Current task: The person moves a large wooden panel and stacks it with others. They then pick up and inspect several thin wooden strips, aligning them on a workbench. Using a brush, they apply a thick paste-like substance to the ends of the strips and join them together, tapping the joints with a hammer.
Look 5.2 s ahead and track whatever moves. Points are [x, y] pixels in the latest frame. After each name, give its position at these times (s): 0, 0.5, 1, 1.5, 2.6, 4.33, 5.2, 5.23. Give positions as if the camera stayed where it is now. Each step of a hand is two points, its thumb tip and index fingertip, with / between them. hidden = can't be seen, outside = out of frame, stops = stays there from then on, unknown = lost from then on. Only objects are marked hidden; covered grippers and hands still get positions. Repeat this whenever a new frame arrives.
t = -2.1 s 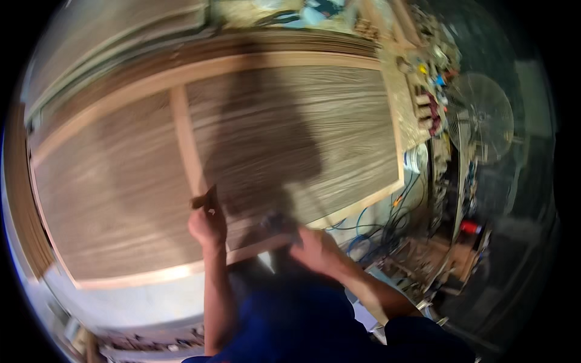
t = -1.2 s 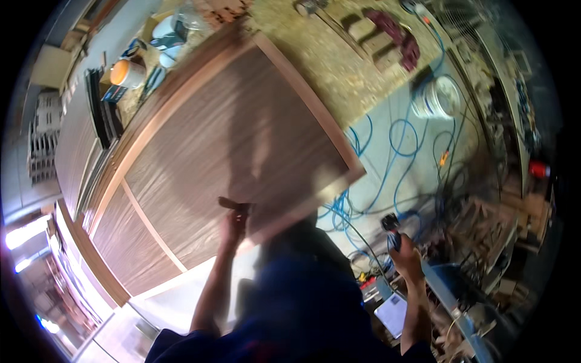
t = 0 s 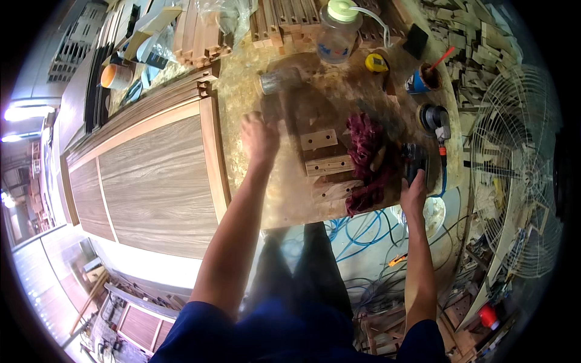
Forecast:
large framed wooden door panel: [107, 200] [107, 200] [107, 200] [107, 200] [108, 202] [66, 236] [62, 261] [61, 261]
dark handheld power sander: [414, 162] [419, 148] hidden hidden hidden hidden hidden hidden
left hand: [276, 117]/[261, 117] [297, 74]/[288, 71] [220, 251]/[217, 242] [152, 269]/[154, 265] [117, 231]/[124, 225] [100, 225]/[102, 215] [91, 253]/[93, 245] [91, 252]/[92, 244]
right hand: [405, 179]/[418, 169] [411, 169]/[423, 159] [357, 208]/[355, 210] [193, 296]/[200, 294] [151, 257]/[142, 247] unknown

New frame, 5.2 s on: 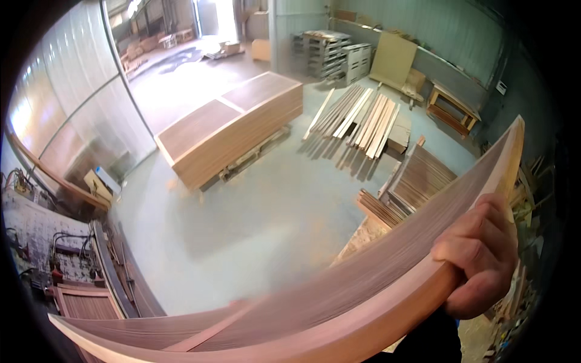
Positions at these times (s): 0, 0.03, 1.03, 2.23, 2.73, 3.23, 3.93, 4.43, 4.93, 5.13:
large framed wooden door panel: [250, 322] [241, 315] [232, 102] [233, 91] [234, 95] [237, 99] [237, 103] [236, 106] [236, 116] [236, 114]
left hand: [228, 298]/[238, 289] [225, 294]/[235, 285] [211, 178]/[216, 179] [238, 128]/[239, 134] [237, 124]/[239, 130] [236, 141]/[243, 145] [224, 150]/[227, 157] [227, 150]/[230, 157] stops
right hand: [472, 280]/[455, 257] [460, 257]/[437, 237] [268, 35]/[268, 45] [238, 76]/[244, 78] [240, 83]/[245, 85] [259, 80]/[261, 80] [305, 82]/[310, 82] [309, 84]/[314, 84] [320, 95]/[323, 99] [317, 93]/[322, 97]

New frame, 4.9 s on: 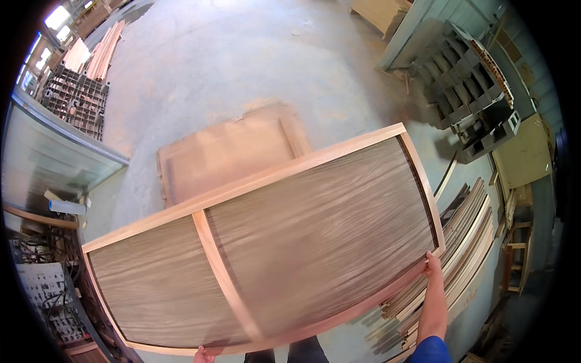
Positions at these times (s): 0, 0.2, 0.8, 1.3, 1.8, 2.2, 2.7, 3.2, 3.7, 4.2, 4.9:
large framed wooden door panel: [227, 272] [226, 272] [218, 275] [406, 357] stops
right hand: [427, 250]/[425, 252] [427, 251]/[427, 253] [434, 236]/[439, 237] [412, 245]/[418, 245] outside outside outside outside outside outside outside

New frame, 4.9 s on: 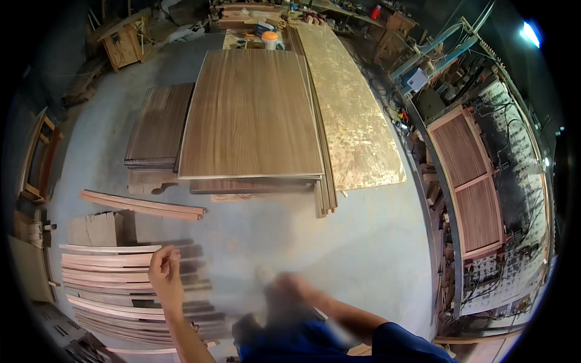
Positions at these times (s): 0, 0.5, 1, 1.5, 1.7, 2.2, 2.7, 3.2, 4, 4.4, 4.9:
long grooved wooden strip with tenon end: [317, 127] [317, 127] [317, 127] [317, 127] [317, 127] [317, 127] [339, 125] [347, 129] [364, 112] [390, 122] [376, 128]
long grooved wooden strip with tenon end: [322, 127] hidden hidden hidden hidden [347, 121] [377, 117] [447, 127] [454, 127] [467, 129] [471, 136]
left hand: [174, 257]/[173, 252] [194, 321]/[194, 320] [191, 328]/[193, 326] [202, 294]/[202, 293] [224, 285]/[227, 283] [297, 256]/[294, 259] [353, 223]/[338, 218] [349, 189]/[355, 194] [412, 116]/[398, 117] [430, 115]/[413, 111] [388, 164]/[383, 172]
right hand: [277, 286]/[279, 285] [222, 356]/[213, 348] outside outside outside/[198, 361] [324, 210]/[329, 208] [350, 261]/[350, 261] [391, 234]/[385, 227] [461, 154]/[440, 151] [476, 152]/[460, 150] [431, 198]/[413, 198]

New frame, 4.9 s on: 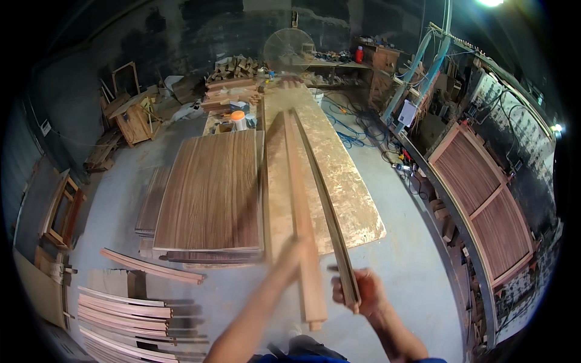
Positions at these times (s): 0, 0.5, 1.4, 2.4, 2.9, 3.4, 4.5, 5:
long grooved wooden strip with tenon end: [300, 200] [298, 211] [280, 196] [264, 244] [264, 244] hidden hidden hidden
long grooved wooden strip with tenon end: [327, 200] [284, 212] [264, 204] [249, 251] [249, 251] hidden hidden hidden
long pale square-ended wooden strip: hidden hidden hidden hidden hidden [145, 362] outside outside
left hand: [312, 235]/[316, 243] [334, 294]/[320, 290] outside outside outside outside outside outside
right hand: [357, 270]/[335, 271] [317, 327]/[328, 310] [341, 268]/[348, 268] outside outside outside outside outside

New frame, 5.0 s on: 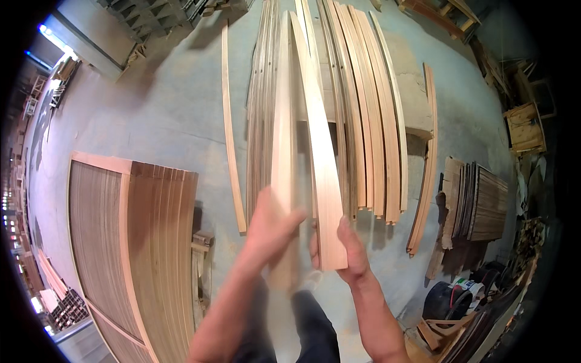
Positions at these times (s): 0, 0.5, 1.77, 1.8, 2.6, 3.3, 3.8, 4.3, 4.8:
long pale square-ended wooden strip: [284, 132] [313, 94] [326, 92] [326, 93] [298, 154] [292, 136] stops
long pale square-ended wooden strip: [320, 132] [346, 92] [359, 90] [359, 90] [306, 153] [300, 128] stops
long pale square-ended wooden strip: hidden hidden hidden hidden [270, 161] [261, 150] [271, 105] [283, 69] [272, 48]
long pale square-ended wooden strip: hidden hidden hidden hidden [278, 160] [271, 149] [306, 114] [313, 94] [302, 40]
left hand: [304, 208]/[284, 188] [304, 88]/[296, 82] [307, 68]/[314, 68] [305, 69]/[312, 69] [297, 230]/[297, 229] [263, 221]/[260, 217] [275, 137]/[266, 142] [269, 71]/[276, 84] [254, 27]/[270, 44]
right hand: [347, 217]/[316, 226] [399, 126]/[351, 124] [406, 105]/[358, 101] [407, 105]/[358, 103] [307, 222]/[313, 219] [275, 212]/[278, 210] [325, 142]/[295, 154] [320, 81]/[287, 81] [322, 26]/[286, 34]

